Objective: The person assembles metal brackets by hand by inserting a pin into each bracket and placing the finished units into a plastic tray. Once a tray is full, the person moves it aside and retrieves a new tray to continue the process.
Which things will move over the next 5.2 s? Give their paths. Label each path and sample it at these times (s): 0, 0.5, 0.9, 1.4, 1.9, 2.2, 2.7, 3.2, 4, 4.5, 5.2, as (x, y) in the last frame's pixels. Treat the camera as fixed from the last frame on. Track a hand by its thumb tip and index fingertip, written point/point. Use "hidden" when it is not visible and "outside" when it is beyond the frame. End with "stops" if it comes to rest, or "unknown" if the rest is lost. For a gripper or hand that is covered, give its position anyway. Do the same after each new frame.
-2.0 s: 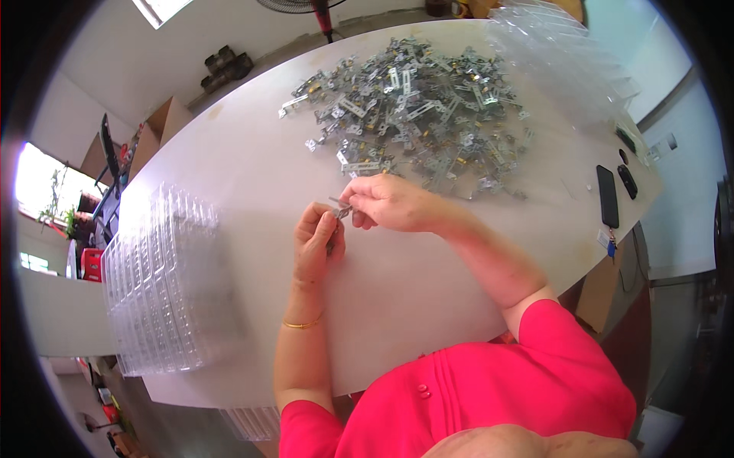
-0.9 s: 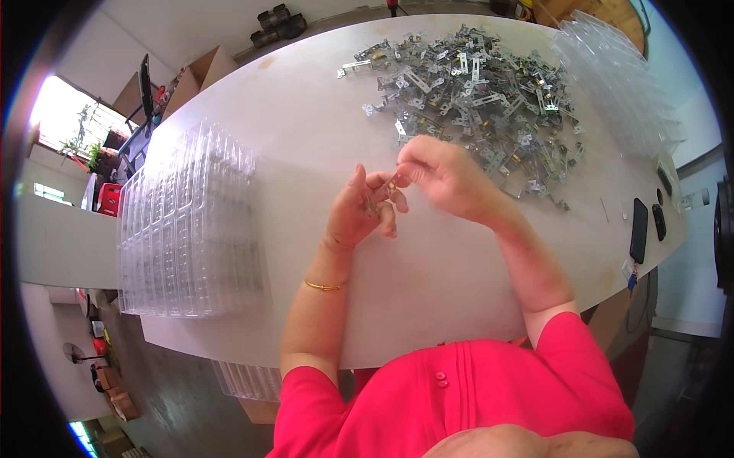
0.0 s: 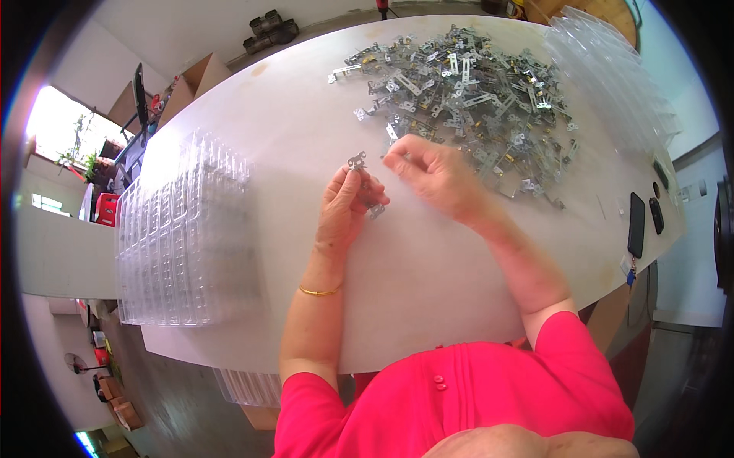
thin metal pin: (383, 157) (381, 171) (379, 173) (379, 164) (383, 161) (383, 164) (385, 167) (389, 177) (394, 154) (393, 151) (388, 170)
slotted metal bracket: (366, 185) (371, 189) (373, 194) (389, 198) (367, 184) (368, 186) (381, 195) (399, 197) (388, 173) (381, 159) (384, 169)
left hand: (350, 172)/(366, 177) (364, 175)/(375, 184) (374, 179)/(379, 187) (394, 189)/(397, 196) (354, 173)/(370, 183) (356, 174)/(370, 184) (378, 183)/(385, 191) (405, 196)/(403, 196) (379, 184)/(387, 169) (379, 178)/(384, 171) (385, 182)/(379, 170)
right hand: (397, 159)/(402, 167) (389, 172)/(393, 170) (391, 170)/(395, 159) (393, 171)/(393, 170) (396, 165)/(400, 167) (395, 167)/(401, 169) (405, 167)/(407, 168) (401, 178)/(404, 184) (406, 158)/(408, 163) (410, 151)/(412, 149) (402, 171)/(406, 168)

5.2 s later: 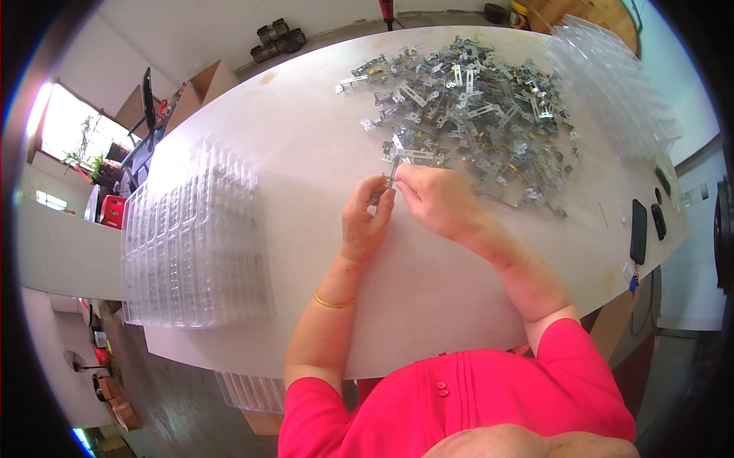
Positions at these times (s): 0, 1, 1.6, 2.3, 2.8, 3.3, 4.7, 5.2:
thin metal pin: (392, 180) (370, 235) (381, 244) (380, 238) (381, 236) (380, 236) (360, 310) (359, 312)
slotted metal bracket: (388, 179) (354, 178) (353, 167) (116, 278) (130, 278) (134, 280) hidden hidden
slotted metal bracket: hidden hidden hidden hidden hidden hidden (445, 198) (413, 206)
left hand: (389, 191)/(383, 180) (346, 179)/(340, 189) (352, 177)/(346, 177) (117, 279)/(119, 281) (131, 281)/(130, 287) (136, 279)/(136, 286) (429, 207)/(433, 193) (393, 209)/(399, 203)
right hand: (406, 180)/(409, 178) (379, 233)/(381, 237) (391, 244)/(394, 246) (390, 239)/(394, 241) (390, 237)/(395, 240) (390, 237)/(394, 241) (373, 303)/(368, 303) (373, 307)/(374, 302)

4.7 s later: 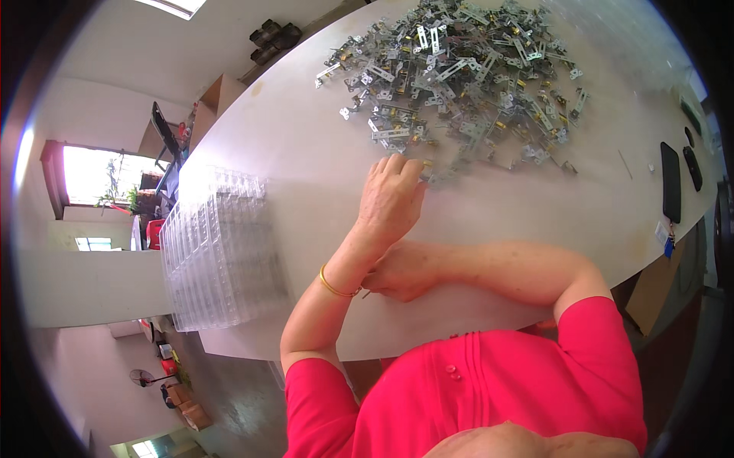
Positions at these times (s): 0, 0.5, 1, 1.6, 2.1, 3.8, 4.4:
thin metal pin: (366, 294) (366, 296) (364, 297) (360, 290) (361, 289) (374, 332) (373, 330)
slotted metal bracket: (434, 172) (402, 186) (380, 200) (388, 197) stops
left hand: (418, 185)/(419, 170) (383, 192)/(387, 186) (355, 207)/(355, 201) (376, 428)/(373, 430) (373, 455)/(368, 454) (310, 290)/(305, 287) (376, 198)/(373, 193)
right hand: (377, 287)/(373, 287) (379, 290)/(379, 285) (379, 291)/(379, 287) (371, 286)/(375, 281) (370, 284)/(374, 279) (383, 328)/(385, 322) (384, 324)/(387, 317)

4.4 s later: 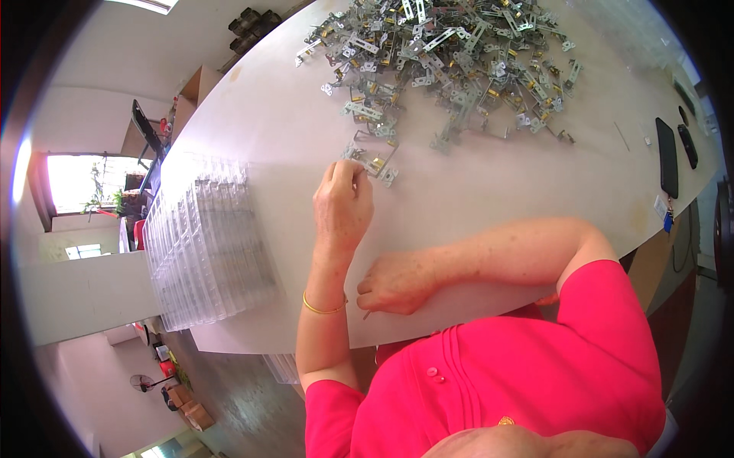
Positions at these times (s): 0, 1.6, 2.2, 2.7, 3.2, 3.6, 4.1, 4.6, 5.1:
thin metal pin: (367, 315) (387, 211) (351, 157) (360, 161) (358, 161) (361, 158) stops
slotted metal bracket: (375, 169) (325, 165) (335, 174) (341, 176) (345, 180) (358, 180) (342, 172) (341, 177) (353, 185)
left hand: (363, 173)/(360, 169) (333, 169)/(331, 160) (341, 170)/(338, 155) (355, 176)/(342, 161) (356, 180)/(344, 162) (365, 181)/(362, 167) (348, 174)/(339, 159) (354, 177)/(341, 160) (365, 183)/(356, 163)
right hand: (378, 309)/(381, 301) (397, 220)/(399, 217) (360, 166)/(363, 167) (368, 166)/(372, 167) (368, 171)/(367, 155) (369, 165)/(371, 161) (368, 164)/(375, 167) (368, 163)/(374, 165) (371, 154)/(373, 164)

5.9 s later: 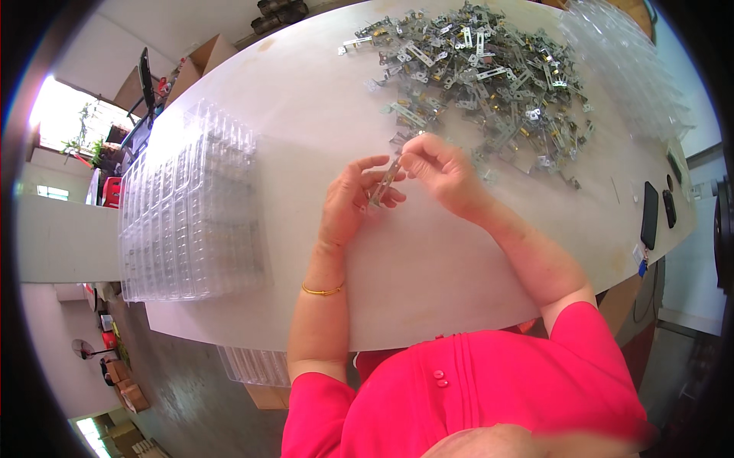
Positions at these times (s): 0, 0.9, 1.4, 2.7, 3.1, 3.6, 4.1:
thin metal pin: (398, 153) (388, 161) (387, 166) (390, 160) (389, 162) (392, 170) (395, 159)
slotted metal bracket: (387, 181) (372, 179) (374, 181) (370, 181) (375, 185) (393, 191) (386, 184)
left hand: (373, 172)/(385, 161) (365, 166)/(380, 181) (370, 169)/(380, 183) (364, 165)/(375, 184) (372, 171)/(380, 187) (401, 194)/(393, 202) (393, 184)/(389, 182)
right hand: (402, 163)/(404, 166) (400, 165)/(402, 170) (395, 171)/(398, 167) (399, 165)/(403, 169) (398, 166)/(401, 168) (398, 173)/(397, 179) (401, 162)/(400, 167)

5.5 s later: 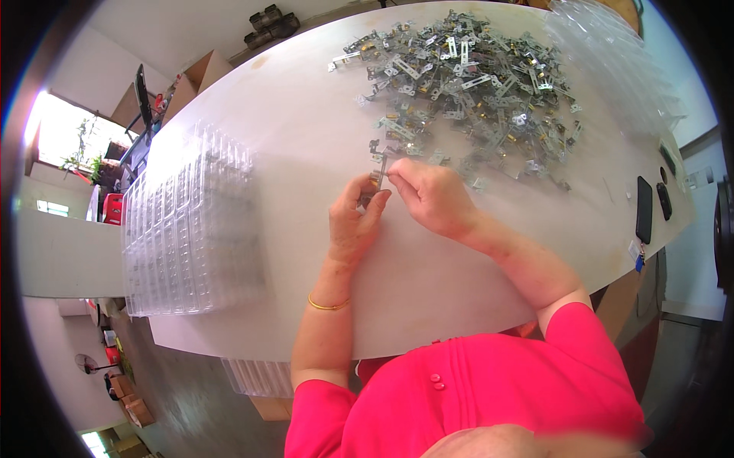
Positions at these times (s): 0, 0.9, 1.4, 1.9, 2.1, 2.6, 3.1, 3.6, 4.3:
thin metal pin: (384, 174) (376, 185) (377, 187) (388, 183) (386, 182) (391, 178) (401, 175) stops
slotted metal bracket: (375, 174) (354, 175) (345, 177) (344, 170) (311, 181) (122, 238) (127, 211) (133, 208) (143, 206)
left hand: (387, 192)/(376, 176) (359, 184)/(349, 179) (343, 183)/(334, 185) (347, 175)/(339, 175) (312, 194)/(301, 192) (119, 240)/(123, 241) (128, 213)/(129, 221) (135, 210)/(135, 216) (145, 208)/(143, 211)
right hand: (396, 182)/(393, 176) (389, 191)/(390, 191) (389, 193)/(390, 192) (398, 187)/(399, 188) (395, 187)/(394, 189) (400, 183)/(400, 186) (409, 180)/(409, 183) stops

